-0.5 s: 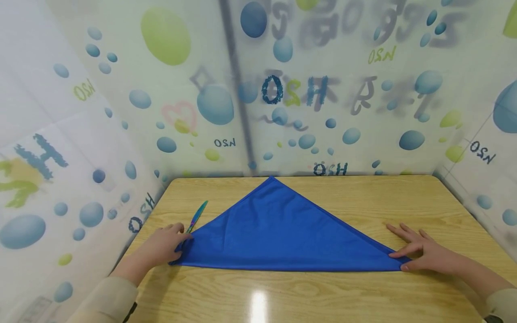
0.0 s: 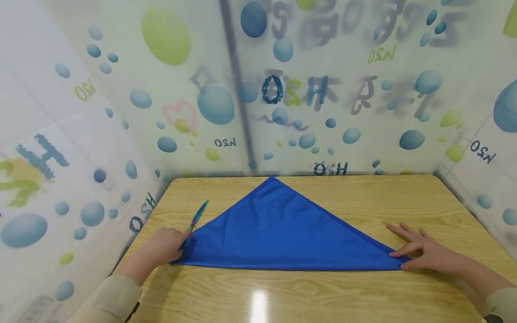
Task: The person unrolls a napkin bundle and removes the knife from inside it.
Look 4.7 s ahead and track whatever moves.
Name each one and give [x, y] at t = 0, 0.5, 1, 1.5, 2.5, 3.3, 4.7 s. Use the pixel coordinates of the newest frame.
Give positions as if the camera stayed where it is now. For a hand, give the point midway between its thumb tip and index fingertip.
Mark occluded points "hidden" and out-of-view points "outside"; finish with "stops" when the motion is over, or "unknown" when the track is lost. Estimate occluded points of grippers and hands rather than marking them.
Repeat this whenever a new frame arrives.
left hand: [181, 246] [175, 245] [169, 241] [177, 233] [185, 231] [182, 233] [182, 235]

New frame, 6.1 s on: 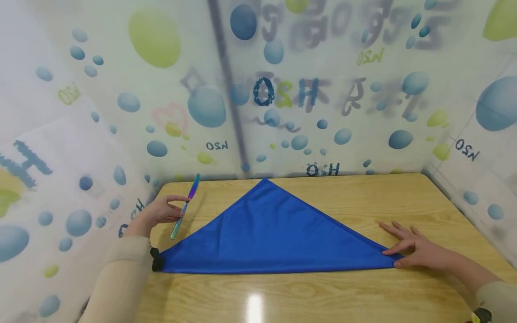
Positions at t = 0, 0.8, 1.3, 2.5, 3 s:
left hand: [181, 208] [186, 205] [189, 207] [192, 209] [188, 207]

